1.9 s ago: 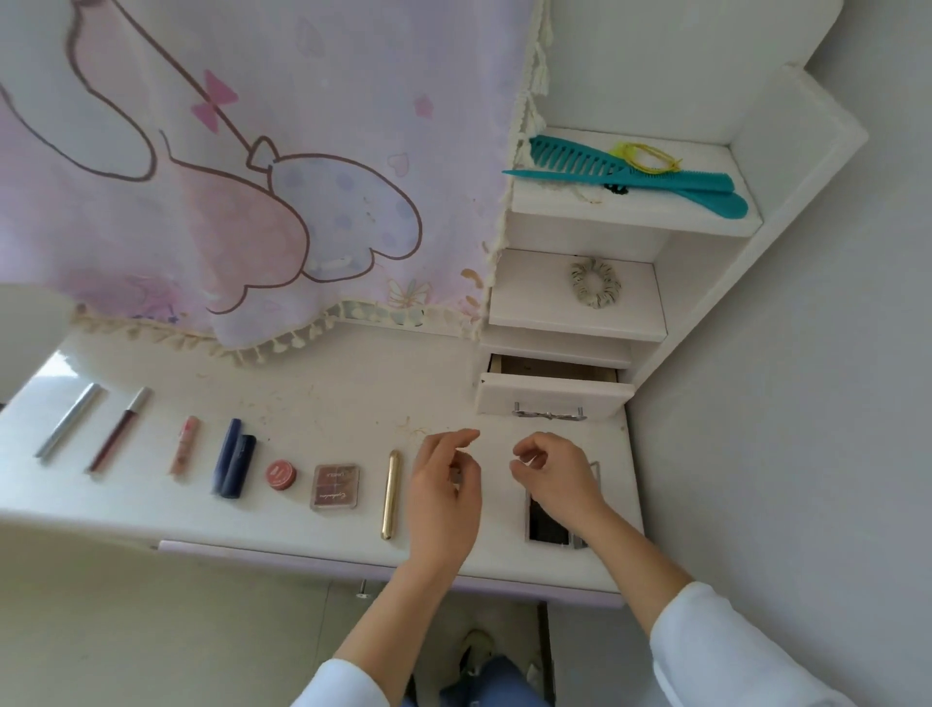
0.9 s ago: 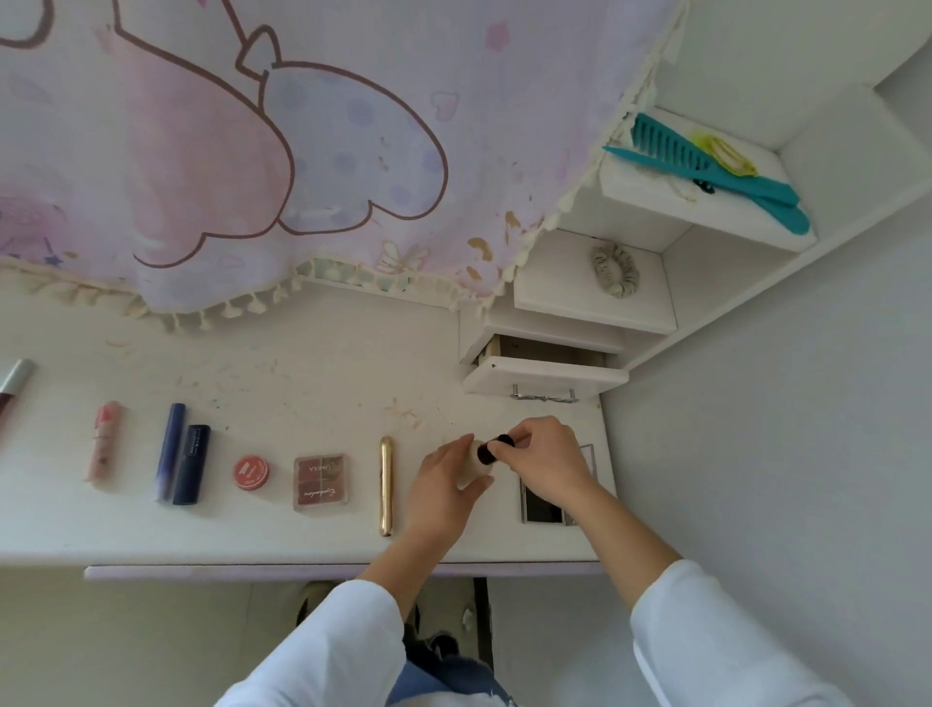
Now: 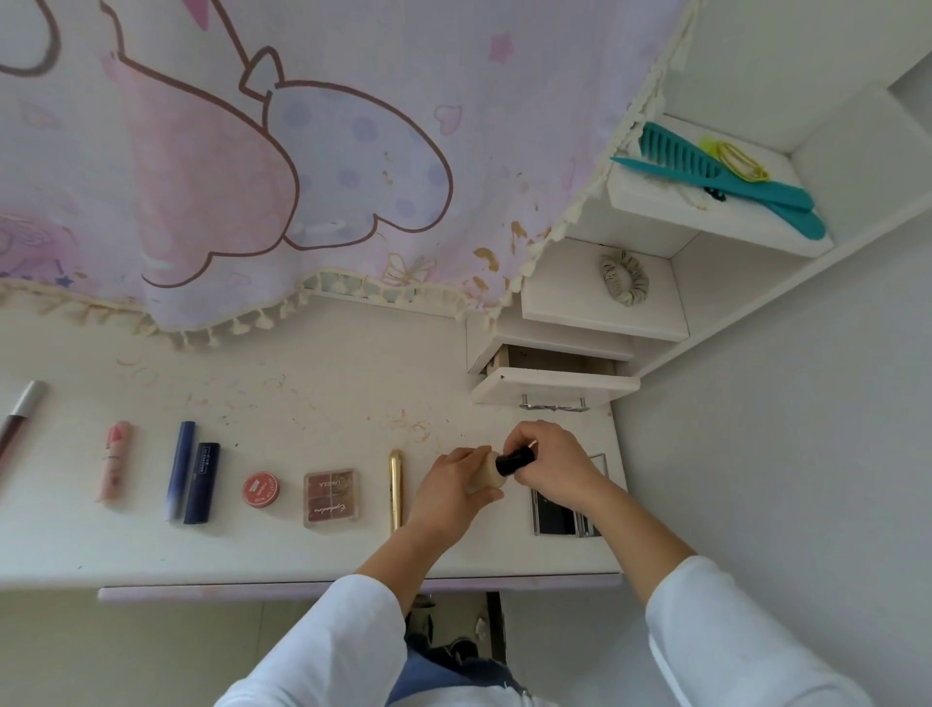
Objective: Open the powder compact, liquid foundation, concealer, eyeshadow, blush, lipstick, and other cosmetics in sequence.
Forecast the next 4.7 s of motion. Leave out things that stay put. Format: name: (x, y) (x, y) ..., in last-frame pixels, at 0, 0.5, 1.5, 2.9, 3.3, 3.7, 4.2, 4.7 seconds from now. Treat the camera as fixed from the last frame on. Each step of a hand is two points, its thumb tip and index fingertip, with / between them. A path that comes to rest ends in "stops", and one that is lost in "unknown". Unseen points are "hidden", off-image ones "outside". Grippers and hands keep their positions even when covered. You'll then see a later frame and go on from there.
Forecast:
beige foundation bottle with black cap: (495, 468) (493, 473) (486, 470) (478, 480) stops
gold concealer tube: (396, 490) (396, 490) (396, 490) (397, 498) (395, 504) (365, 478) (383, 458) (400, 462)
left hand: (500, 484)/(490, 444) (497, 488)/(491, 447) (491, 492)/(483, 456) (401, 536)/(380, 538) (386, 542)/(377, 542) (355, 479)/(351, 467) (392, 477)/(364, 445) (399, 483)/(386, 479)
right hand: (515, 473)/(503, 453) (496, 454)/(517, 455) (498, 471)/(489, 446) (397, 467)/(392, 444) (398, 465)/(407, 455) (406, 467)/(391, 492) (364, 428)/(383, 445) (392, 430)/(412, 444)

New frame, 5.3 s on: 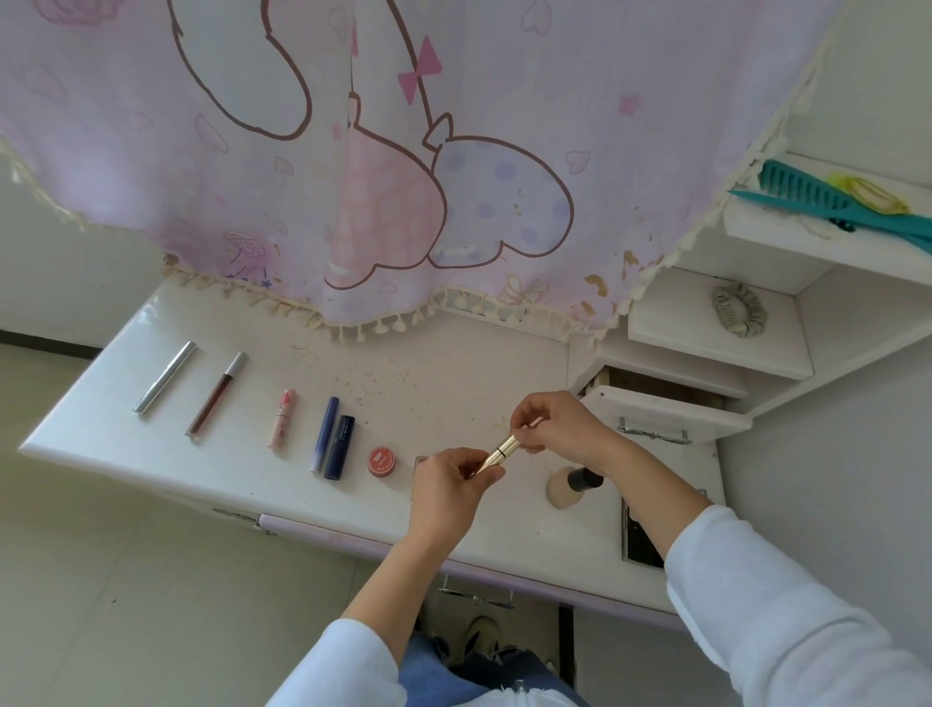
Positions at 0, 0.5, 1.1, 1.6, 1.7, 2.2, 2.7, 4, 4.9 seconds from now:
gold concealer tube: (504, 450) (511, 449) (515, 444) (511, 437) (511, 436) (516, 430) (520, 423) (520, 426) (484, 464)
left hand: (501, 462)/(497, 458) (509, 458)/(504, 454) (509, 454)/(507, 450) (506, 452)/(502, 447) (505, 451)/(502, 448) (510, 451)/(504, 448) (520, 455)/(511, 459) (520, 466)/(497, 461) (403, 515)/(409, 486)
right hand: (517, 431)/(512, 428) (502, 427)/(509, 428) (511, 415)/(530, 430) (522, 424)/(518, 419) (518, 425)/(516, 418) (528, 422)/(521, 401) (519, 411)/(531, 408) (523, 424)/(531, 428) (438, 502)/(446, 463)

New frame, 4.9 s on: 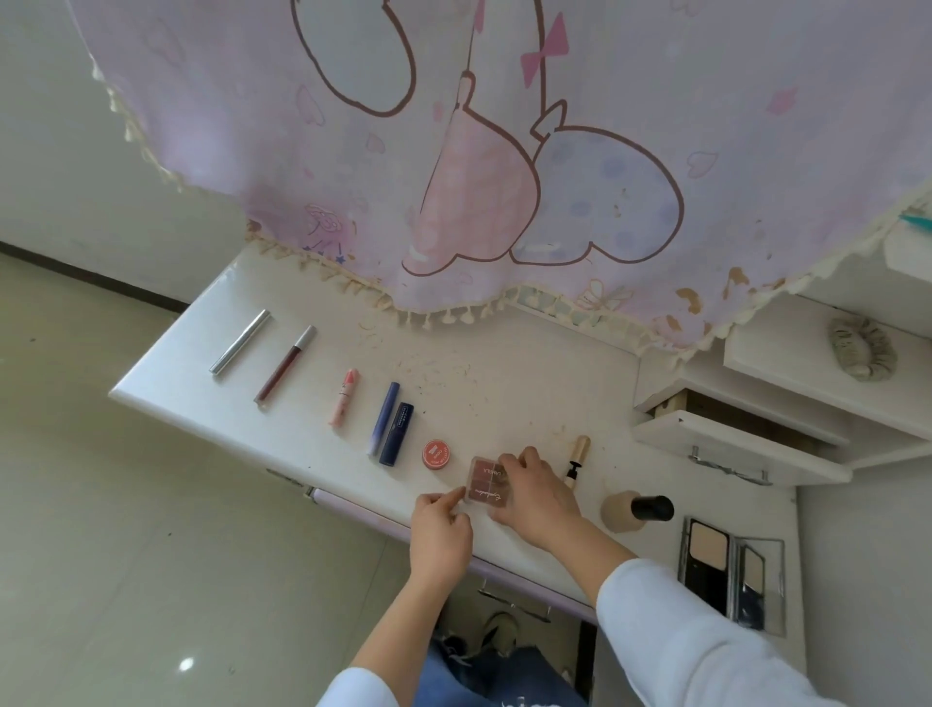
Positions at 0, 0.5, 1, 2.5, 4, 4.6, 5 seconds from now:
square eyeshadow palette with clear lid: (488, 483) (506, 487) (515, 484) (536, 495) (512, 477) (519, 482) (523, 486)
left hand: (453, 514)/(461, 484) (478, 477)/(487, 480) (505, 462)/(525, 475) (521, 464)/(521, 450) (508, 494)/(479, 463) (513, 503)/(490, 465) (468, 500)/(455, 477)
right hand: (489, 506)/(500, 466) (503, 505)/(508, 492) (521, 515)/(508, 454) (528, 482)/(524, 488) (550, 450)/(543, 453) (551, 440)/(546, 433) (521, 433)/(518, 416)

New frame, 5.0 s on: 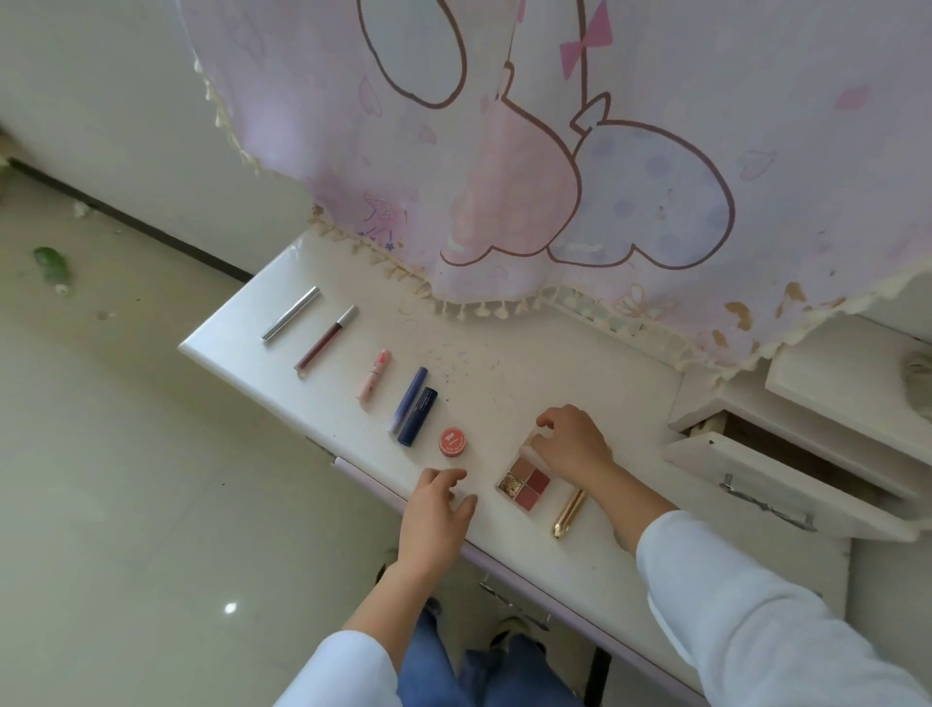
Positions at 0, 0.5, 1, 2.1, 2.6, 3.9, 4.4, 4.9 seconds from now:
square eyeshadow palette with clear lid: (524, 481) (501, 457) stops
small round blush pot: (451, 442) (449, 440) (442, 449) (468, 429) stops
left hand: (474, 489)/(465, 465) (406, 468)/(417, 456) (426, 442)/(435, 468) (458, 410)/(477, 438) (459, 415)/(477, 427) (479, 448)/(480, 414) (418, 404)/(411, 385) (417, 420)/(408, 417)
right hand: (537, 432)/(539, 415) (442, 443)/(442, 419) (425, 462)/(447, 434) (453, 440)/(481, 410) (489, 443)/(497, 417) (505, 423)/(515, 401) (459, 393)/(462, 373) (442, 396)/(436, 389)

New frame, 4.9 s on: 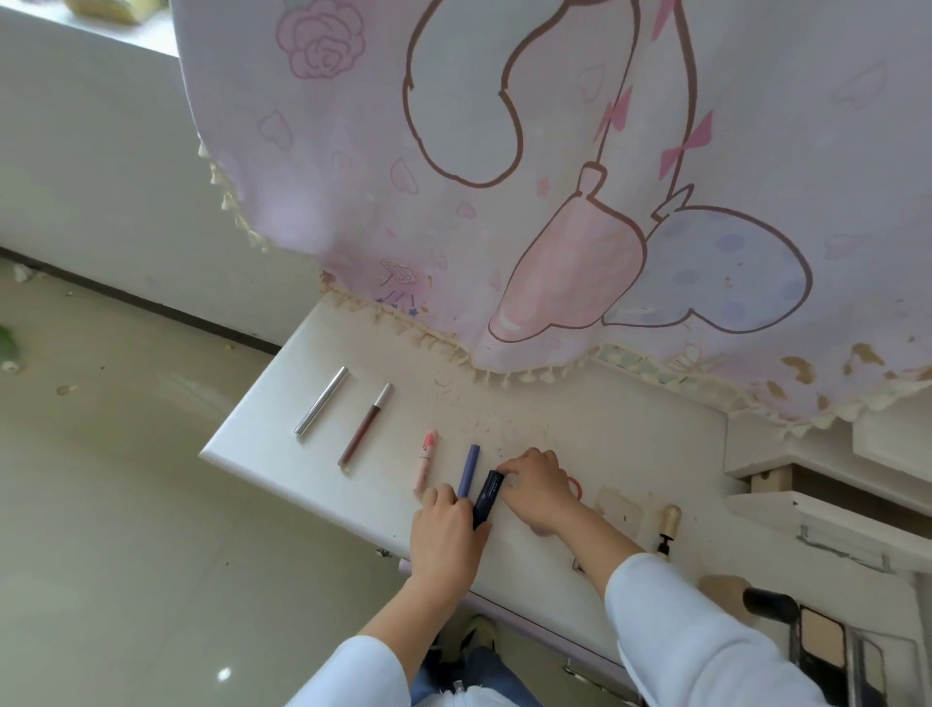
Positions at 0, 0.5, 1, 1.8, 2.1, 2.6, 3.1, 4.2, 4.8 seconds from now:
navy lipstick: (486, 497) (497, 486) (509, 491) (501, 494) (495, 491) (509, 495) stops
navy lipstick cap: hidden hidden hidden (524, 471) (534, 457) (544, 466) (542, 473) stops
left hand: (486, 510)/(471, 504) (497, 491)/(491, 487) (509, 487)/(518, 488) (513, 492)/(520, 480) (506, 499)/(509, 489) (519, 500)/(523, 482) (517, 500)/(521, 475) (462, 486)/(454, 492) (474, 471)/(462, 474)
right hand: (506, 479)/(493, 467) (514, 456)/(512, 458) (521, 473)/(518, 468) (532, 462)/(528, 452) (545, 450)/(542, 440) (547, 468)/(544, 454) (541, 473)/(539, 456) (480, 439)/(481, 445) (480, 434)/(486, 444)

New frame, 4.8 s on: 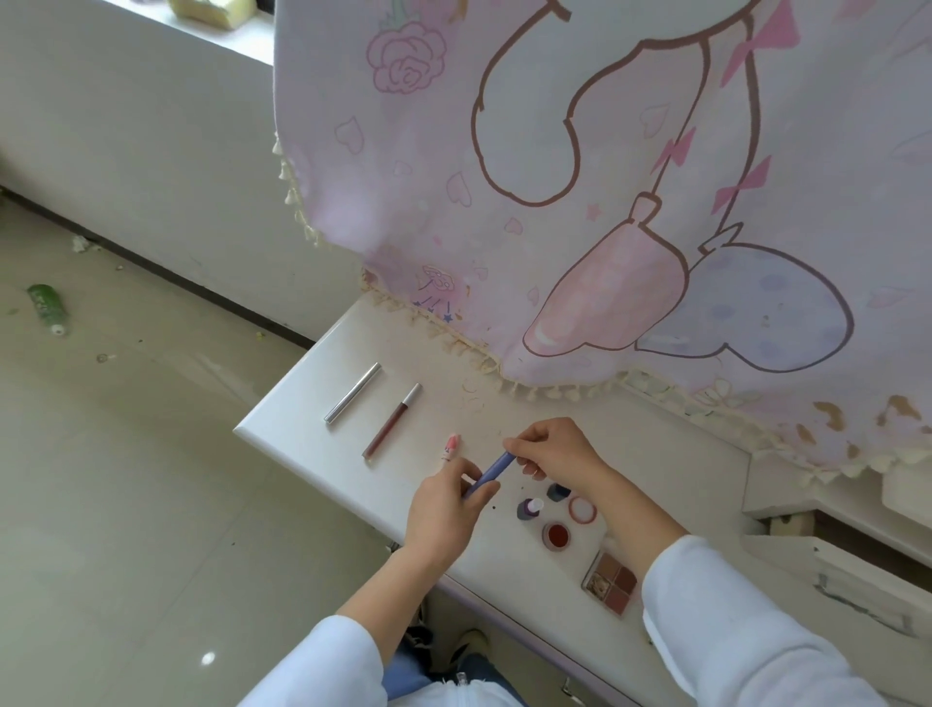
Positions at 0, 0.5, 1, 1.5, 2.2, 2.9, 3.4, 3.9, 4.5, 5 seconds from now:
slim blue cosmetic tube: (491, 472) (517, 480) (504, 473) (456, 432) (478, 447) (503, 466) (504, 475) (503, 476) (491, 491) (491, 491)
left hand: (496, 476)/(484, 478) (517, 485)/(506, 493) (500, 477)/(490, 485) (449, 435)/(440, 441) (473, 450)/(462, 460) (500, 477)/(488, 481) (501, 485)/(488, 494) (504, 480)/(490, 485) (452, 439)/(425, 460) (450, 442)/(422, 482)
right hand: (505, 441)/(510, 451) (520, 447)/(530, 465) (511, 444)/(518, 456) (479, 419)/(476, 413) (497, 423)/(504, 432) (518, 434)/(526, 441) (521, 448)/(529, 452) (520, 450)/(522, 448) (483, 427)/(478, 418) (454, 438)/(458, 433)

